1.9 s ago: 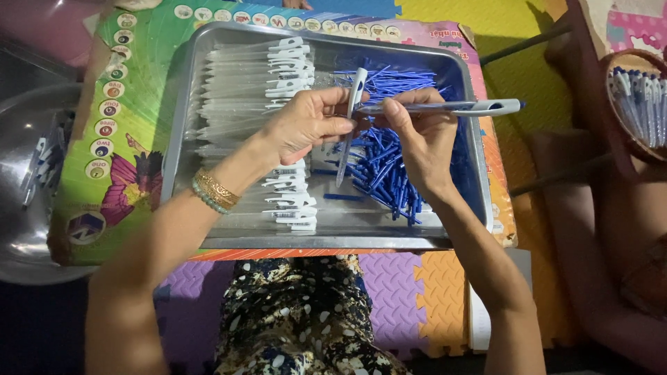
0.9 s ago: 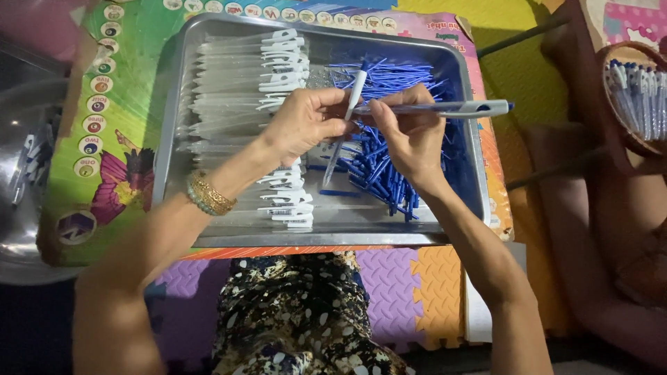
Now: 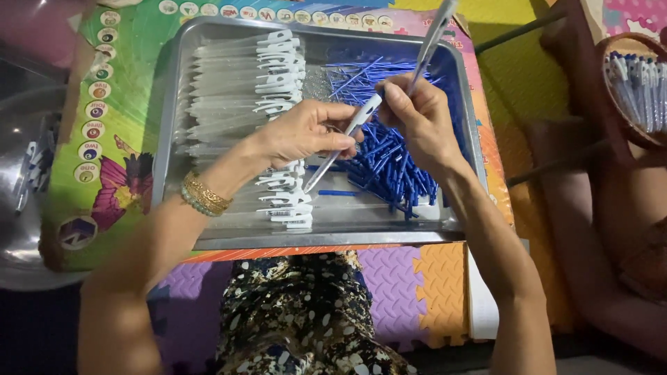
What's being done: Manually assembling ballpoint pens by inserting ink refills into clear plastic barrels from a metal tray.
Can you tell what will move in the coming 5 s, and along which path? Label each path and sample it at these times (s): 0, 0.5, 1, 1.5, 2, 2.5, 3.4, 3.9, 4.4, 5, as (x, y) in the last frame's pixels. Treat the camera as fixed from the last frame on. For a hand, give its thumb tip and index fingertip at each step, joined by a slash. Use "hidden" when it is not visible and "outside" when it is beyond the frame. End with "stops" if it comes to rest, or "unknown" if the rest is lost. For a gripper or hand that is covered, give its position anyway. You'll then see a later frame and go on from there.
clear pen with white clip and blue button: (429, 47) (475, 35) (452, 100) (415, 68) (447, 60) (428, 73) (413, 89) (437, 57) (446, 62) (440, 67)
clear pen with white clip: (344, 142) (345, 158) (326, 117) (348, 57) (297, 46) (287, 77) hidden hidden hidden hidden
left hand: (350, 146)/(370, 117) (350, 160)/(375, 111) (328, 121)/(347, 112) (364, 79)/(353, 84) (304, 44)/(314, 28) (285, 78)/(293, 76) (332, 131)/(329, 123) (258, 79)/(272, 72) (173, 145)/(191, 118) (165, 182)/(173, 161)
right hand: (388, 93)/(377, 93) (461, 36)/(448, 45) (429, 119)/(432, 115) (392, 94)/(379, 104) (415, 92)/(408, 94) (410, 99)/(409, 99) (395, 109)/(395, 111) (432, 83)/(432, 71) (432, 86)/(428, 78) (426, 89)/(424, 81)

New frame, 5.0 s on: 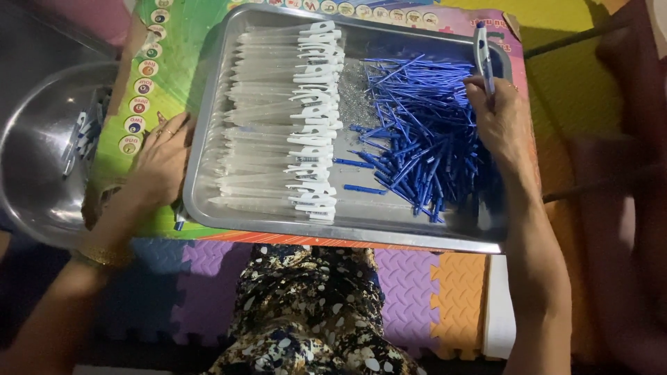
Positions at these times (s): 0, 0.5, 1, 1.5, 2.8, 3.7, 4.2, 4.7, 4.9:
clear pen with white clip and blue button: (486, 68) (481, 69) (485, 69) (510, 60) (528, 102) (470, 121) (465, 122) (426, 161) (484, 71)
clear pen with white clip: hidden (185, 120) (171, 125) (132, 67) (371, 85) (369, 105) (371, 107) (366, 116) (369, 133)
left hand: (200, 162)/(209, 142) (194, 151)/(195, 127) (171, 142)/(161, 116) (125, 103)/(120, 92) (373, 97)/(389, 71) (375, 119)/(387, 92) (379, 118)/(384, 98) (375, 122)/(382, 107) (378, 139)/(381, 136)
right hand: (468, 90)/(466, 81) (469, 92)/(465, 90) (470, 94)/(467, 89) (483, 87)/(474, 88) (449, 94)/(420, 100) (403, 107)/(410, 103) (394, 107)/(404, 106) (388, 109)/(387, 114) (434, 79)/(415, 74)

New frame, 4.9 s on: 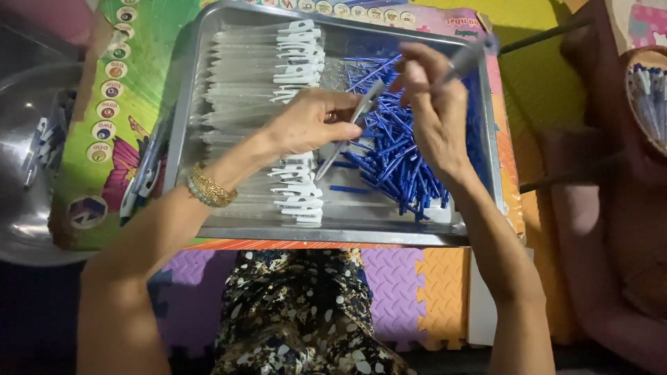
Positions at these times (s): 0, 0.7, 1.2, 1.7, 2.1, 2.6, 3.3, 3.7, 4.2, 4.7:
clear pen with white clip and blue button: (459, 65) (567, 38) (449, 55) (439, 71) (489, 42) (468, 49) (486, 37) (469, 43) (433, 52) (413, 69)
clear pen with white clip: (349, 130) (345, 152) (362, 107) (348, 53) (330, 29) (352, 59) (337, 74) (311, 73) (251, 108) hidden
left hand: (358, 136)/(361, 133) (355, 159)/(385, 100) (379, 116)/(390, 107) (366, 59)/(360, 66) (342, 31)/(334, 31) (361, 68)/(370, 48) (357, 90)/(360, 82) (353, 81)/(346, 56) (277, 111)/(287, 93) (303, 100)/(299, 56)
right hand: (410, 74)/(392, 69) (506, 60)/(493, 73) (429, 76)/(402, 83) (413, 86)/(403, 83) (452, 65)/(448, 80) (441, 74)/(437, 81) (458, 65)/(454, 75) (450, 66)/(448, 80) (429, 77)/(431, 66) (414, 93)/(419, 78)

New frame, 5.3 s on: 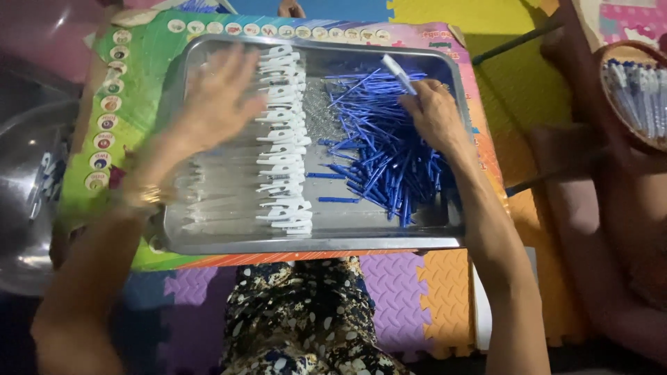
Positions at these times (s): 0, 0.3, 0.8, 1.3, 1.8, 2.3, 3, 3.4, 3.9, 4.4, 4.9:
clear pen with white clip and blue button: (400, 77) (404, 74) (404, 74) (402, 75) (392, 67) (421, 66) (458, 85) (438, 98) (433, 105) (394, 157) (411, 60)
clear pen with white clip: hidden (147, 198) (146, 187) (145, 176) (207, 65) (361, 130) (352, 136) (350, 132) (349, 129) (342, 134) (348, 161)
left hand: (260, 97)/(252, 54) (150, 151)/(148, 129) (155, 163)/(148, 148) (148, 161)/(152, 156) (218, 70)/(208, 50) (369, 130)/(375, 119) (354, 134)/(365, 117) (354, 131)/(365, 113) (353, 134)/(362, 110) (353, 130)/(359, 114) (352, 163)/(367, 149)
right hand: (404, 99)/(409, 87) (409, 97)/(413, 84) (409, 96)/(413, 84) (408, 97)/(410, 88) (380, 100)/(362, 94) (399, 90)/(383, 80) (438, 80)/(406, 100) (375, 106)/(386, 104) (368, 111)/(375, 110) (351, 125)/(354, 126) (377, 104)/(372, 114)

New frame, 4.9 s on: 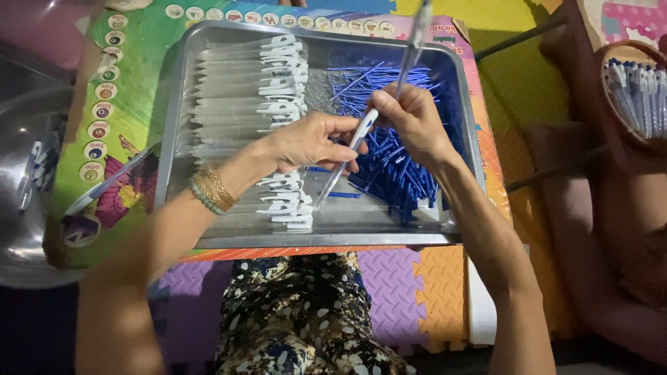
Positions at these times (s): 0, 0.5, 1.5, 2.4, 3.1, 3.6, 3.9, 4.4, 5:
clear pen with white clip and blue button: (413, 52) (467, 49) (428, 56) (436, 56) (476, 40) (483, 39) (471, 58) (404, 76) (398, 76)
clear pen with white clip: (347, 156) (337, 164) (309, 42) (231, 88) hidden hidden hidden hidden hidden
clear pen with white clip: (108, 181) (108, 181) hidden hidden hidden (121, 174) (116, 131) (335, 72) (346, 160)
left hand: (351, 159)/(366, 144) (346, 162)/(371, 111) (336, 46)/(330, 53) (248, 98)/(264, 81) (160, 148)/(159, 124) (128, 164)/(131, 138) (116, 127)/(105, 85) (318, 62)/(305, 28) (355, 156)/(366, 141)
right hand: (377, 98)/(372, 108) (448, 80)/(434, 90) (413, 83)/(411, 89) (427, 77)/(428, 84) (469, 58)/(438, 71) (479, 58)/(449, 87) (461, 57)/(441, 73) (380, 109)/(360, 99) (384, 109)/(380, 113)

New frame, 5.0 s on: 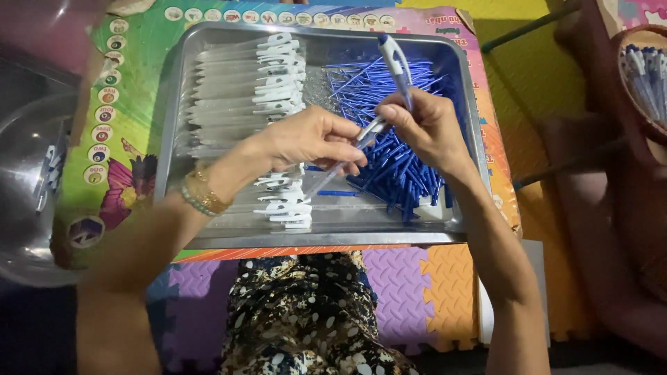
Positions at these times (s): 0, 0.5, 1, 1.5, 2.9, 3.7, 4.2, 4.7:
clear pen with white clip and blue button: (399, 73) (457, 81) (438, 102) (437, 100) (490, 44) (452, 49) (474, 32) (474, 36)
clear pen with white clip: (345, 158) (351, 137) (351, 134) (349, 133) (345, 174) (335, 165) (304, 135) (271, 104)
blue ink refill: hidden hidden hidden hidden (419, 94) (402, 108) (411, 72) hidden
left hand: (356, 154)/(368, 139) (358, 133)/(363, 112) (359, 137)/(362, 113) (362, 138)/(361, 116) (355, 178)/(382, 122) (344, 168)/(370, 119) (332, 65)/(333, 75) (284, 106)/(294, 97)
right hand: (386, 106)/(382, 110) (459, 74)/(408, 95) (375, 112)/(387, 110) (368, 111)/(376, 111) (473, 41)/(461, 51) (424, 79)/(418, 87) (447, 41)/(441, 51) (444, 49)/(442, 58)

